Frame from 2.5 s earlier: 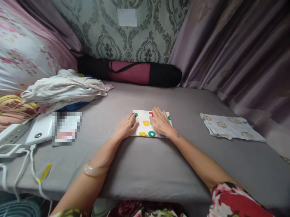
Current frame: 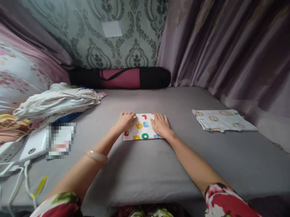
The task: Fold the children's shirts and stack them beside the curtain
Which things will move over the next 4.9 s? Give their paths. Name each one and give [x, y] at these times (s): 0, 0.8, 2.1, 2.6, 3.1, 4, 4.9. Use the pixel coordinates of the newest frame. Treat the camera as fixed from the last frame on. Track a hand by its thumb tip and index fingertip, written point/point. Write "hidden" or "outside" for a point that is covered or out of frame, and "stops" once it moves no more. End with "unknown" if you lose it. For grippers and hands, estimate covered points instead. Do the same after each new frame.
white shirt with colorful letters: [144, 127] [147, 126] [150, 107] [146, 120] stops
left hand: [136, 119]/[136, 119] [138, 119]/[136, 117] [129, 108]/[139, 106] [135, 132]/[139, 130] [137, 124]/[134, 117] [127, 124]/[128, 118] [121, 122]/[124, 117]
right hand: [153, 119]/[154, 114] [155, 117]/[155, 113] [165, 108]/[160, 108] [165, 128]/[159, 128] [149, 114]/[152, 108] unknown

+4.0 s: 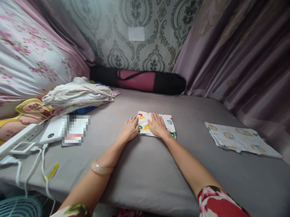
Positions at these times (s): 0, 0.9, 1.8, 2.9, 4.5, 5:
left hand: [137, 126]/[138, 120] [132, 122]/[135, 118] [152, 122]/[152, 115] [154, 120]/[151, 116] [137, 123]/[135, 123] [141, 118]/[137, 119]

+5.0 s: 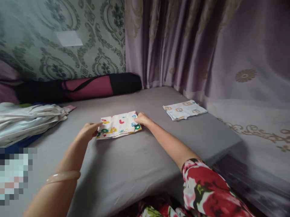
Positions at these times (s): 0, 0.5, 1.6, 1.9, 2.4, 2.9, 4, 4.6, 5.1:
white shirt with colorful letters: [119, 125] [121, 122] [187, 105] [184, 108] [185, 108] [187, 108] [180, 106] stops
pale pink long-sleeved shirt: [29, 118] [29, 118] [29, 118] [29, 118] [29, 118] [29, 118] [29, 118] [29, 118] outside
left hand: [104, 124]/[99, 127] [107, 118]/[106, 118] [175, 106]/[174, 102] [174, 111]/[171, 109] [174, 111]/[170, 107] [169, 111]/[167, 109] [83, 123]/[85, 122] outside outside
right hand: [135, 122]/[135, 121] [136, 121]/[139, 120] [199, 103]/[195, 99] [199, 107]/[195, 105] [199, 106]/[197, 104] [190, 107]/[185, 105] [120, 125]/[115, 127] [114, 128]/[111, 130] [115, 129]/[111, 129]

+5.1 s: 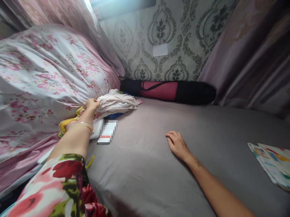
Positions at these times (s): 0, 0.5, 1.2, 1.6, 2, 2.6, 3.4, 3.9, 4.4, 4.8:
pale pink long-sleeved shirt: [114, 102] [131, 102] [165, 102] [175, 106] [184, 115] [190, 138] [190, 142] stops
right hand: [169, 138]/[165, 137] [169, 138]/[165, 137] [175, 132]/[171, 124] [178, 128]/[179, 115] [224, 114]/[218, 109] [219, 126]/[217, 122] [215, 127]/[209, 127] [209, 127]/[202, 125] [206, 126]/[204, 124] [203, 129]/[200, 128]

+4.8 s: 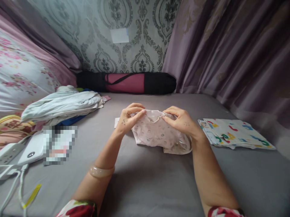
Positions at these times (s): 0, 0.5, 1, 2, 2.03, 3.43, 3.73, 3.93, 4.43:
pale pink long-sleeved shirt: [156, 132] [158, 129] [157, 131] [141, 108] [141, 107] [144, 105] [151, 118] [147, 101] [149, 95]
left hand: [145, 111]/[146, 113] [147, 113]/[141, 120] [145, 114]/[142, 120] [119, 72]/[120, 76] [118, 69]/[119, 74] [120, 79]/[119, 80] [119, 70]/[119, 73] [119, 67]/[118, 72] [123, 69]/[121, 74]
right hand: [163, 117]/[161, 116] [171, 111]/[171, 115] [165, 115]/[165, 118] [169, 81]/[176, 85] [169, 78]/[178, 82] [186, 74]/[181, 79] [185, 81]/[180, 83] [186, 72]/[182, 79] [173, 71]/[175, 76]

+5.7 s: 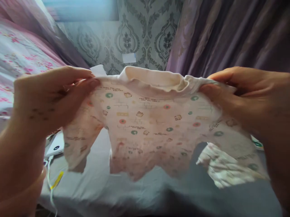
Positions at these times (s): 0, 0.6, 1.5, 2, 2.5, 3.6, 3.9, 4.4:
pale pink long-sleeved shirt: [152, 124] [148, 157] [148, 133] [148, 134] [149, 133] [147, 130] stops
left hand: [93, 89]/[94, 81] [134, 124]/[133, 127] [137, 112]/[136, 114] [142, 112]/[141, 112] [141, 111]/[140, 112] [157, 120]/[161, 119] [158, 120]/[162, 118] [160, 119]/[162, 117]
right hand: [206, 87]/[202, 89] [162, 126]/[163, 128] [159, 113]/[160, 115] [154, 113]/[153, 113] [155, 111]/[156, 111] [176, 134]/[177, 131] [179, 132]/[177, 128] [195, 126]/[190, 123]

